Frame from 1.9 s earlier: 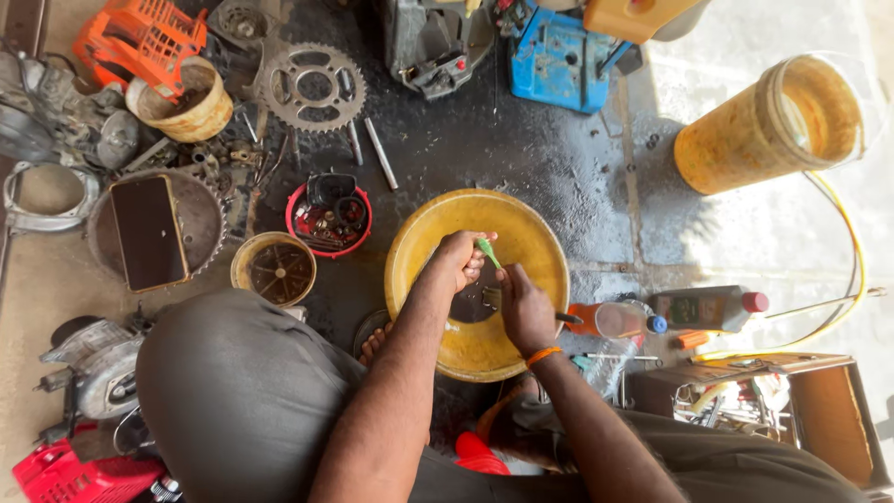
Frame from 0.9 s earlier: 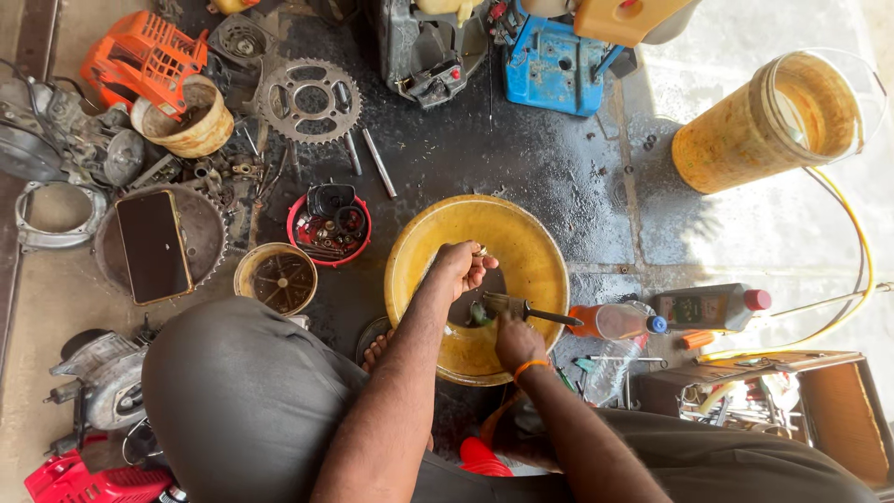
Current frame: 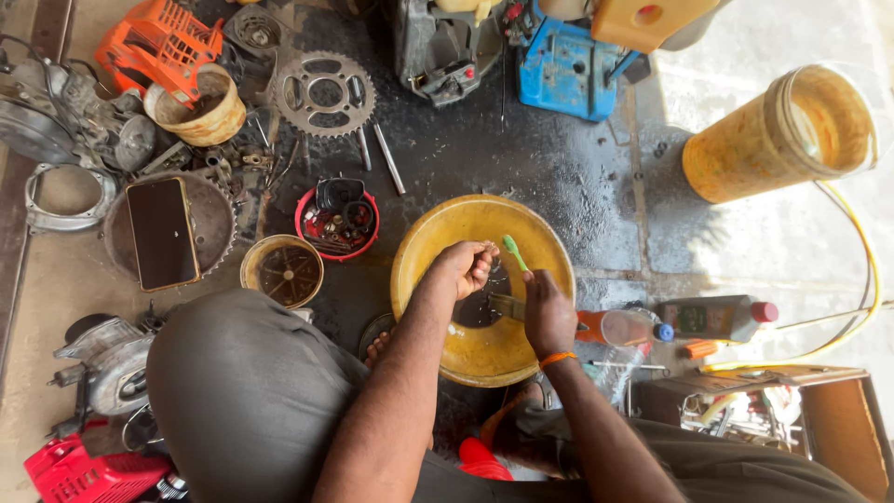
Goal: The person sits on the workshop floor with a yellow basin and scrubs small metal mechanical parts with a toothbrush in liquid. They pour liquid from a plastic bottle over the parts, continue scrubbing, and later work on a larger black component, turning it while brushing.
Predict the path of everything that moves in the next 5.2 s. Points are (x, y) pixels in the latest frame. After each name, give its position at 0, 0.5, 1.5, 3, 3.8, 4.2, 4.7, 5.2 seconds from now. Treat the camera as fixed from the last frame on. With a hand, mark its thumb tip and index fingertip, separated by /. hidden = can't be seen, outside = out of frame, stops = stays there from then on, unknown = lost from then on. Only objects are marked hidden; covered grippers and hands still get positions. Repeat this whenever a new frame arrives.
green toothbrush: (521, 261) (492, 312) (524, 272) (528, 269) (529, 271) (527, 270) (530, 288) (512, 296)
small brass ring fitting: (492, 251) (496, 254) (506, 258) (503, 258) (505, 258) (505, 249) (512, 238) (479, 241)
left hand: (490, 237)/(498, 248) (494, 235)/(494, 239) (510, 247)/(507, 258) (506, 250)/(498, 263) (510, 249)/(510, 251) (506, 244)/(508, 244) (503, 238)/(513, 232) (473, 225)/(485, 243)
right hand: (524, 275)/(527, 280) (501, 315)/(506, 320) (530, 280)/(533, 274) (534, 280)/(542, 274) (534, 277)/(542, 281) (528, 278)/(534, 281) (533, 274)/(516, 292) (524, 303)/(527, 306)

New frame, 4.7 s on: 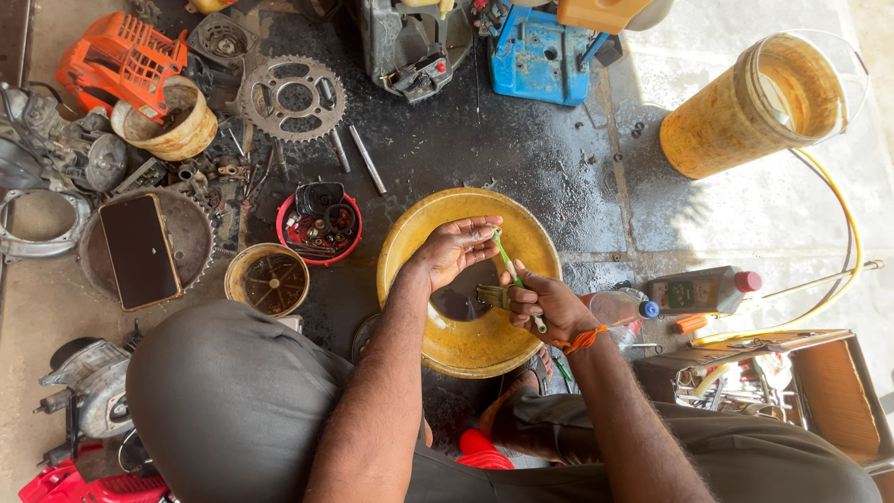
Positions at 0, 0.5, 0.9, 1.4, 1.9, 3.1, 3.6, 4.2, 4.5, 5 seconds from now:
green toothbrush: (515, 277) (500, 286) (486, 318) (486, 309) stops
plastic bottle of orange liquid with blue cap: (615, 309) (615, 309) (615, 309) (615, 309) (611, 311) (619, 233) (650, 251) (661, 255) stops
small brass ring fitting: (496, 229) (464, 235) (466, 236) (461, 244) (457, 253) (480, 249) (492, 242) stops
left hand: (487, 230)/(497, 224) (457, 220)/(470, 236) (457, 227)/(469, 235) (467, 228)/(475, 230) (436, 213)/(473, 239) (465, 225)/(492, 222) (491, 228)/(500, 243) (493, 237)/(500, 236) stops
right hand: (519, 263)/(503, 283) (514, 293)/(518, 296) (514, 294)/(518, 293) (553, 328)/(542, 332) (631, 307)/(561, 317) (541, 252)/(565, 221) (585, 254)/(611, 231) (585, 254)/(614, 230) (584, 256)/(618, 228) (588, 255)/(629, 228)

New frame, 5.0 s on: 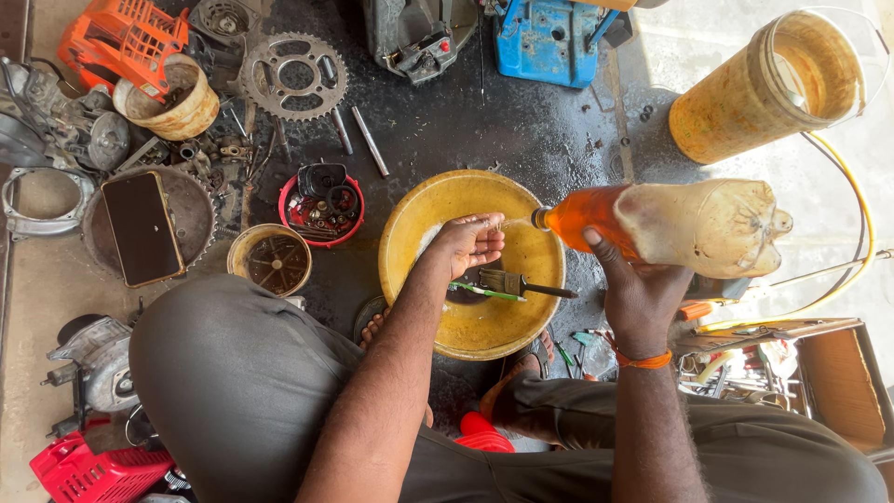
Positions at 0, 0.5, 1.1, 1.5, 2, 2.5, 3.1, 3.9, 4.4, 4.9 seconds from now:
plastic bottle of orange liquid with blue cap: (661, 226) (668, 228) (667, 226) (665, 228) (670, 224) (668, 222) (625, 254) (613, 301) stops
small brass ring fitting: (496, 225) (494, 224) (485, 222) (488, 222) (492, 223) (485, 238) (473, 232) (504, 197) (490, 202) (379, 256)
left hand: (496, 220)/(499, 224) (488, 217)/(500, 220) (475, 217)/(487, 221) (485, 212)/(492, 227) (501, 232)/(493, 215) (488, 235)/(496, 230) (470, 227)/(473, 228) (496, 202)/(494, 204) (485, 198)/(485, 206) (537, 113)/(537, 90)
right hand: (590, 235)/(633, 208) (600, 237)/(646, 205) (597, 236)/(644, 207) (594, 236)/(638, 207) (603, 229)/(641, 205) (603, 229)/(643, 204) (665, 237)/(623, 236) (630, 288)/(587, 283) (627, 289)/(586, 283) (626, 269)/(596, 275)

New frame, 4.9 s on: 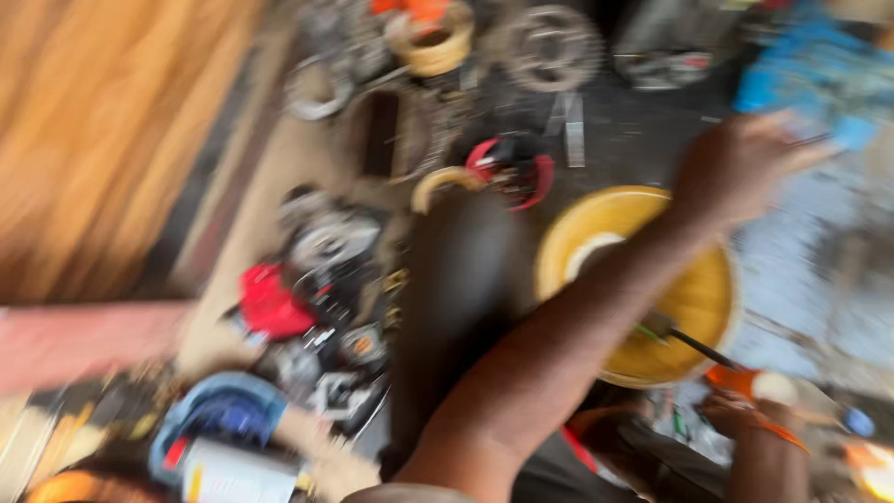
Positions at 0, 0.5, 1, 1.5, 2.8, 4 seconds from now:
small brass ring fitting: (535, 237) (402, 243) (405, 251) hidden hidden hidden
left hand: (787, 158)/(802, 134) (395, 232)/(396, 230) (384, 247)/(381, 253) (387, 210)/(390, 216) (618, 111)/(592, 100) (697, 246)/(702, 243)
right hand: (786, 369)/(745, 358) (818, 310)/(775, 305) (822, 324)/(783, 315) (747, 320)/(739, 325) (600, 291)/(604, 278) (721, 259)/(697, 251)

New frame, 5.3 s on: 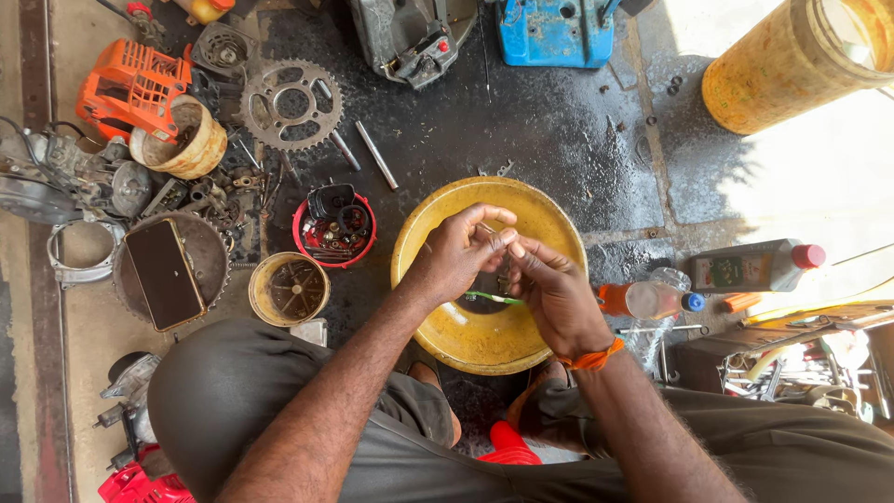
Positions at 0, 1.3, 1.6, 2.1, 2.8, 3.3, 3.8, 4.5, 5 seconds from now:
green toothbrush: (499, 299) (499, 299) (499, 299) (491, 295) (528, 233) (520, 258) (516, 266) (518, 275) (529, 272)
small thin metal ring part: (508, 238) (502, 227) (493, 238) (485, 229) (480, 210) (490, 249) (486, 262) (484, 270) (505, 249)
left hand: (510, 233)/(511, 227) (507, 223)/(507, 228) (491, 218)/(492, 244) (479, 211)/(492, 228) (477, 192)/(485, 216) (497, 234)/(496, 255) (498, 242)/(491, 271) (501, 247)/(486, 286) (504, 244)/(513, 238)
right hand: (522, 250)/(506, 244) (526, 268)/(499, 241) (524, 263)/(512, 246) (496, 316)/(493, 287) (538, 253)/(536, 243) (546, 280)/(534, 254) (549, 283)/(533, 254) (549, 292)/(533, 266) (530, 291)/(531, 278)

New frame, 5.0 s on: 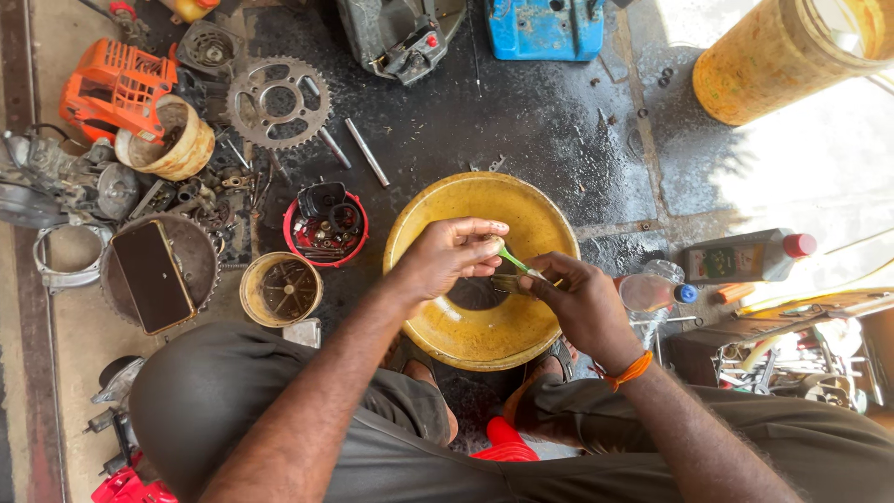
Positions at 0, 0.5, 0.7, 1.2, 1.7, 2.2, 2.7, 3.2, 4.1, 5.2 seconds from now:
green toothbrush: (522, 267) (517, 268) (515, 280) (510, 272) (513, 280) (515, 280) (512, 293) (504, 292) (509, 281) (507, 239)
small thin metal ring part: (497, 245) (486, 262) (485, 260) (478, 267) (483, 263) (485, 251) (488, 261) (484, 265) (479, 271) (454, 223)
left hand: (495, 239)/(505, 233) (489, 247)/(485, 271) (492, 245)/(489, 261) (490, 248)/(479, 280) (491, 248)/(481, 268) (492, 242)/(500, 248) (494, 251)/(494, 259) (491, 251)/(486, 266) (485, 255)/(482, 279) (446, 209)/(459, 217)
right hand: (523, 286)/(524, 272) (539, 285)/(532, 264) (526, 294)/(521, 277) (545, 291)/(524, 257) (516, 300)/(513, 287) (517, 297)/(510, 280) (520, 299)/(493, 306) (514, 304)/(505, 287) (517, 296)/(510, 274) (519, 249)/(507, 261)

